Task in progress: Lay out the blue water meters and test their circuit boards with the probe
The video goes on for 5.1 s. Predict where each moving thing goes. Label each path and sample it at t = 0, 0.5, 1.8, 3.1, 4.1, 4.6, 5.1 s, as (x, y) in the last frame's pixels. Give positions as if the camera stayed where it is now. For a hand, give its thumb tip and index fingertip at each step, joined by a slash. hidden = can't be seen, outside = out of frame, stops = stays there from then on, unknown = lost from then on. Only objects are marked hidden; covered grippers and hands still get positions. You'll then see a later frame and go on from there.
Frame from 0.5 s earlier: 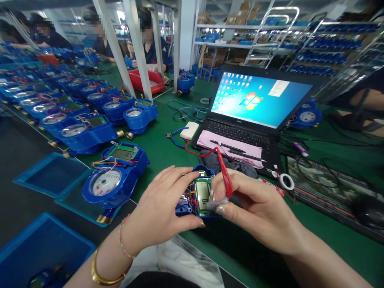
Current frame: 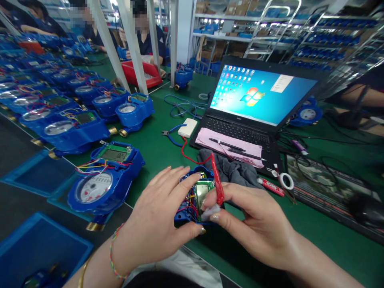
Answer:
test probe with red cable: (217, 204) (217, 205) (216, 215) (213, 206) (210, 211) stops
left hand: (198, 222)/(202, 177) (198, 221)/(202, 178) (196, 220)/(199, 181) (195, 218)/(199, 179) (190, 219)/(198, 181) stops
right hand: (211, 212)/(207, 212) (212, 211)/(206, 213) (213, 221)/(207, 224) (210, 216)/(203, 216) (208, 218)/(204, 223) (207, 216)/(204, 222) (209, 216)/(204, 220)

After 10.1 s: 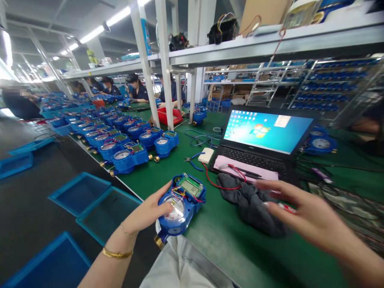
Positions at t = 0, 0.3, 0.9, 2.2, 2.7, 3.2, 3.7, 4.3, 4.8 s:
blue water meter with open circuit board: (181, 205) (206, 214) (211, 210) (213, 209) (214, 209) (217, 216) (217, 214) (217, 216) (217, 220)
left hand: (176, 202)/(172, 181) (200, 217)/(198, 189) (192, 202)/(191, 209) (200, 204)/(203, 196) (201, 204)/(203, 193) (206, 207)/(209, 209) (203, 205)/(206, 208) (201, 199)/(201, 196) (201, 197)/(200, 195)
right hand: (268, 204)/(259, 188) (230, 221)/(213, 180) (233, 223)/(215, 183) (197, 169)/(197, 166) (243, 205)/(211, 182) (237, 235)/(211, 187) (236, 231)/(210, 186) (231, 228)/(211, 188) (231, 229)/(212, 190)

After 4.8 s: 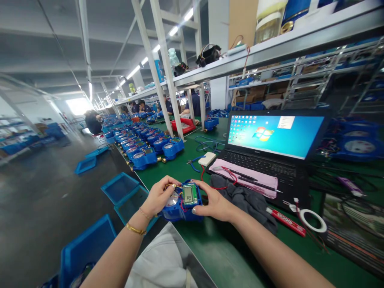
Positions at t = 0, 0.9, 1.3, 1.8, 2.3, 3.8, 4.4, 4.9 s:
blue water meter with open circuit board: (183, 202) (186, 191) (184, 189) (182, 185) (185, 186) (180, 185) stops
test probe with red cable: (228, 171) (228, 171) (228, 171) (228, 171) (228, 171) (228, 171) (220, 166) (199, 164)
blue-handled cutting pliers: (194, 163) (194, 163) (194, 163) (194, 163) (194, 163) (192, 161) (185, 164) (185, 164)
left hand: (175, 184)/(178, 185) (178, 192)/(174, 189) (169, 182)/(172, 186) (175, 179)/(177, 178) (183, 198)/(185, 198) (190, 171)/(190, 171) (179, 162)/(182, 163) (188, 163)/(189, 163)
right hand: (194, 211)/(190, 182) (199, 205)/(197, 178) (199, 208)/(197, 179) (194, 207)/(196, 179) (193, 207)/(196, 178) (199, 188)/(201, 172) (215, 164)/(217, 164) (201, 165)/(200, 165)

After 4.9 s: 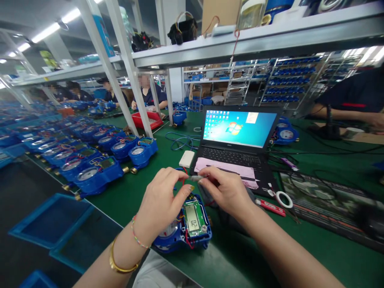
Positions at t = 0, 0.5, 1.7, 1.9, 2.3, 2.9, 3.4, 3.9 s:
test probe with red cable: (197, 178) (203, 181) (214, 181) (215, 184) (208, 213) (203, 220) (204, 222) (206, 219)
left hand: (188, 184)/(187, 182) (196, 199)/(197, 199) (178, 194)/(179, 208) (172, 203)/(168, 224) (190, 236)/(187, 202) (188, 241)/(185, 203) (191, 239)/(187, 203) (192, 241)/(187, 204)
right hand: (202, 179)/(199, 178) (200, 178)/(197, 196) (201, 187)/(200, 182) (202, 193)/(198, 188) (203, 222)/(199, 220) (199, 226)/(195, 227) (198, 227)/(194, 229) (198, 225)/(195, 225)

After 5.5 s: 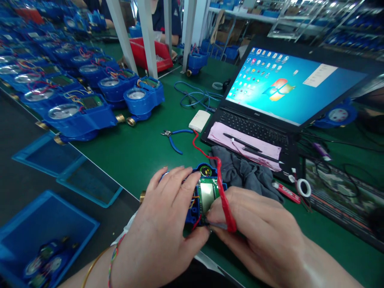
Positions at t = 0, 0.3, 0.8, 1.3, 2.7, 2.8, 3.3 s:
test probe with red cable: (228, 225) (225, 220) (223, 216) stops
right hand: (218, 222)/(210, 226) (215, 221)/(213, 228) (214, 217)/(215, 224) stops

